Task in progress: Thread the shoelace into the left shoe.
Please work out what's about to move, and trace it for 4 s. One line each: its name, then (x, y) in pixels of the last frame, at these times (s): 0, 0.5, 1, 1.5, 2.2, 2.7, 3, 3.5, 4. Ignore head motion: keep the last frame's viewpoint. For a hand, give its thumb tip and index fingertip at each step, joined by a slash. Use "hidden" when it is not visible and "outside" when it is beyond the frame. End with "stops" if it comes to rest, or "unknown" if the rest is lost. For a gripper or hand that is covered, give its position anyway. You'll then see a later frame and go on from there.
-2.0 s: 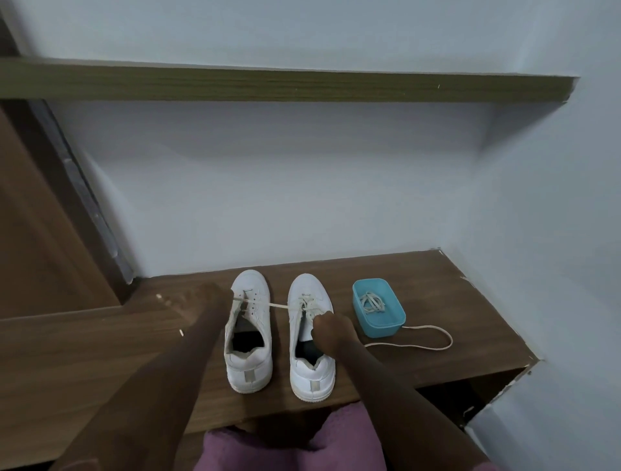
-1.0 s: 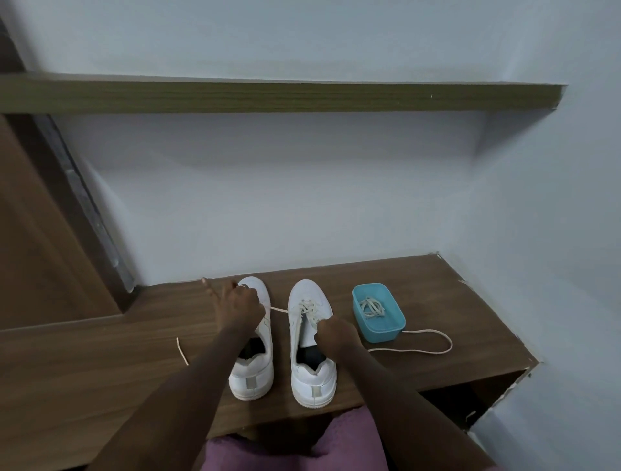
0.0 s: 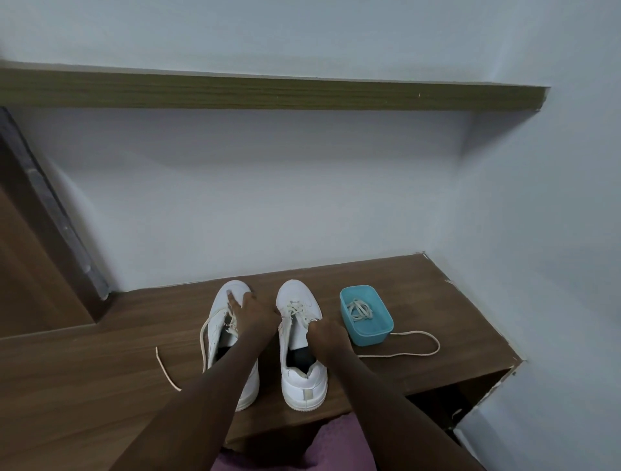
cream shoelace: (292, 312) (291, 313) (293, 312) (292, 311) (288, 314) (277, 294) (259, 304) (264, 306) (296, 314)
left hand: (273, 308)/(269, 313) (266, 313)/(271, 310) (284, 311)/(280, 328) (275, 308)/(283, 312) (242, 281)/(253, 278) (264, 267)/(273, 264) (252, 257)/(264, 260) (270, 248)/(279, 253) (261, 256)/(273, 260)
right hand: (318, 328)/(317, 327) (306, 331)/(318, 324) (317, 319)/(321, 324) (310, 334)/(310, 327) (311, 324)/(310, 325) (278, 284)/(281, 296) (264, 301)/(267, 310) (256, 314)/(268, 316) (244, 326)/(253, 328)

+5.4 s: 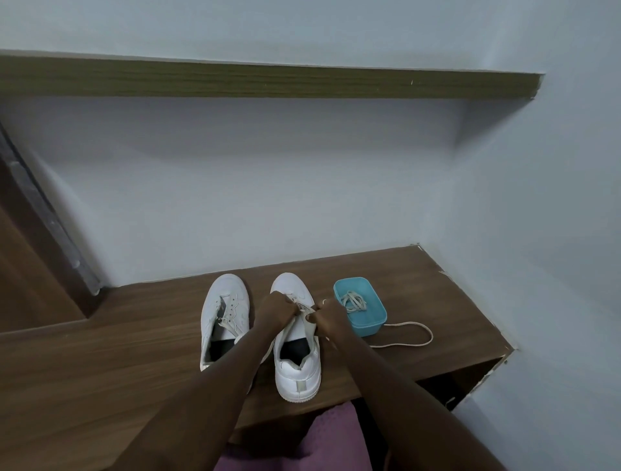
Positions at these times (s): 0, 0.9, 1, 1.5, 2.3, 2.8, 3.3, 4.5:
cream shoelace: (303, 308) (307, 308) (310, 307) (315, 307) (314, 311) (320, 322) (325, 341) (310, 292)
left hand: (293, 308)/(288, 320) (289, 304)/(285, 311) (288, 302)/(284, 310) (264, 304)/(270, 298) (297, 310)/(277, 322) (291, 313)/(276, 330) (287, 318)/(280, 317) (298, 300)/(302, 291)
right hand: (304, 320)/(310, 318) (331, 302)/(327, 301) (357, 293)/(354, 301) (428, 302)/(430, 303) (328, 309)/(329, 306) (364, 325)/(372, 320) (321, 316)/(322, 315) (313, 276)/(317, 277)

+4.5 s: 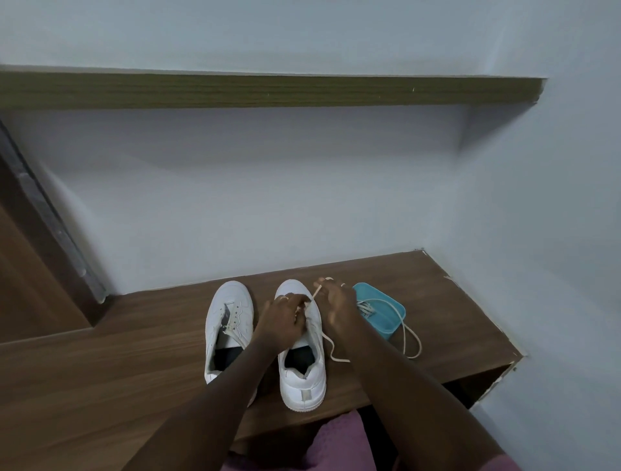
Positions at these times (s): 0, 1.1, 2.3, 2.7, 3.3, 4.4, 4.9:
cream shoelace: (314, 299) (309, 288) (293, 314) (289, 317) (288, 320) (287, 318) (283, 322)
left hand: (303, 307)/(307, 298) (273, 299)/(277, 304) (296, 326)/(294, 323) (275, 322)/(277, 322) (275, 321)/(276, 323) (225, 304)/(239, 302) (155, 305)/(144, 298)
right hand: (317, 282)/(321, 284) (449, 238)/(451, 231) (301, 312)/(303, 315) (290, 316)/(295, 316) (298, 315)/(298, 318) (302, 328)/(320, 307) (307, 332)/(314, 331)

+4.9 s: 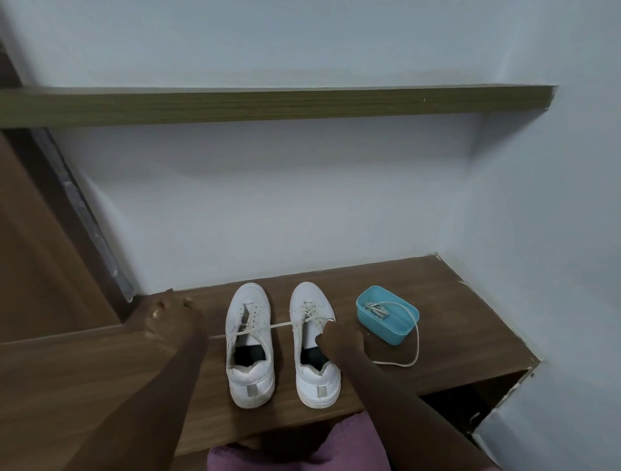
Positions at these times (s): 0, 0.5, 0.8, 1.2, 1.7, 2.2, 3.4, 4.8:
cream shoelace: (299, 321) (308, 318) (305, 319) (304, 319) (309, 315) (309, 314) (295, 317) (303, 316)
left hand: (181, 302)/(171, 297) (292, 319)/(292, 325) (232, 312)/(228, 326) (232, 306)/(231, 313) (297, 315)/(298, 317) (281, 350)/(288, 339) (283, 316)/(274, 314) (272, 260)/(278, 265)
right hand: (322, 332)/(329, 331) (330, 332)/(331, 327) (331, 333)/(330, 326) (328, 333)/(328, 326) (335, 327)/(331, 325) (316, 322)/(328, 313) (306, 357)/(309, 352) (274, 290)/(268, 294)

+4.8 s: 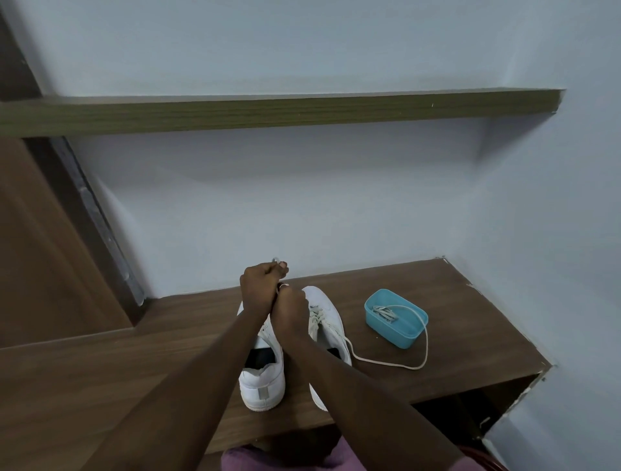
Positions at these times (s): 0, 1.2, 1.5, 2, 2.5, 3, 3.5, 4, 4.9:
cream shoelace: (312, 319) (283, 317) (283, 323) (319, 318) (328, 323) (330, 325) (332, 325) (337, 324) (341, 323)
left hand: (282, 264)/(288, 269) (282, 248)/(288, 249) (290, 248)/(298, 254) (311, 301)/(315, 303) (315, 324)/(319, 337) (322, 326)/(329, 339) (326, 328)/(323, 330) (324, 325)/(326, 335) (306, 308)/(312, 310)
right hand: (284, 294)/(278, 297) (285, 345)/(282, 337) (286, 348)/(285, 335) (331, 321)/(331, 317) (339, 326)/(341, 326) (341, 327)/(340, 325) (341, 327)/(338, 324) (344, 335)/(335, 328) (433, 302)/(433, 304)

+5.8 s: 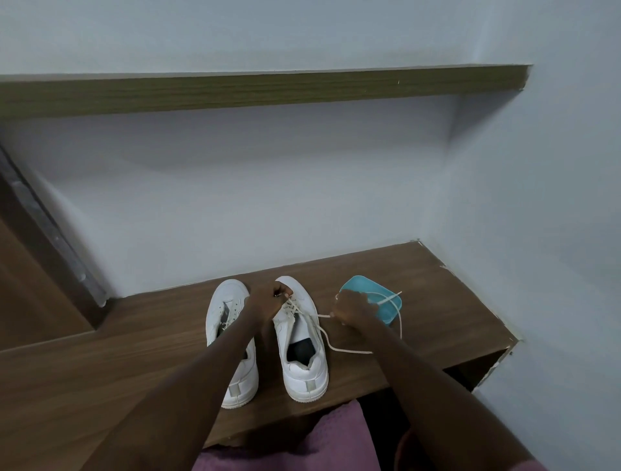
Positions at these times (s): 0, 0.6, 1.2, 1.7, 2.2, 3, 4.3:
cream shoelace: (319, 317) (325, 325) (324, 330) (323, 336) (317, 307) (321, 297) (329, 314)
left hand: (284, 295)/(291, 296) (286, 309)/(296, 307) (294, 319)/(297, 315) (301, 316)/(309, 310) (297, 317)/(302, 305) (319, 296)/(316, 304) (307, 311)/(301, 314)
right hand: (336, 310)/(340, 303) (338, 299)/(341, 298) (330, 325)/(328, 336) (321, 321)/(324, 341) (351, 297)/(341, 287) (350, 286)/(349, 285) (456, 249)/(453, 244)

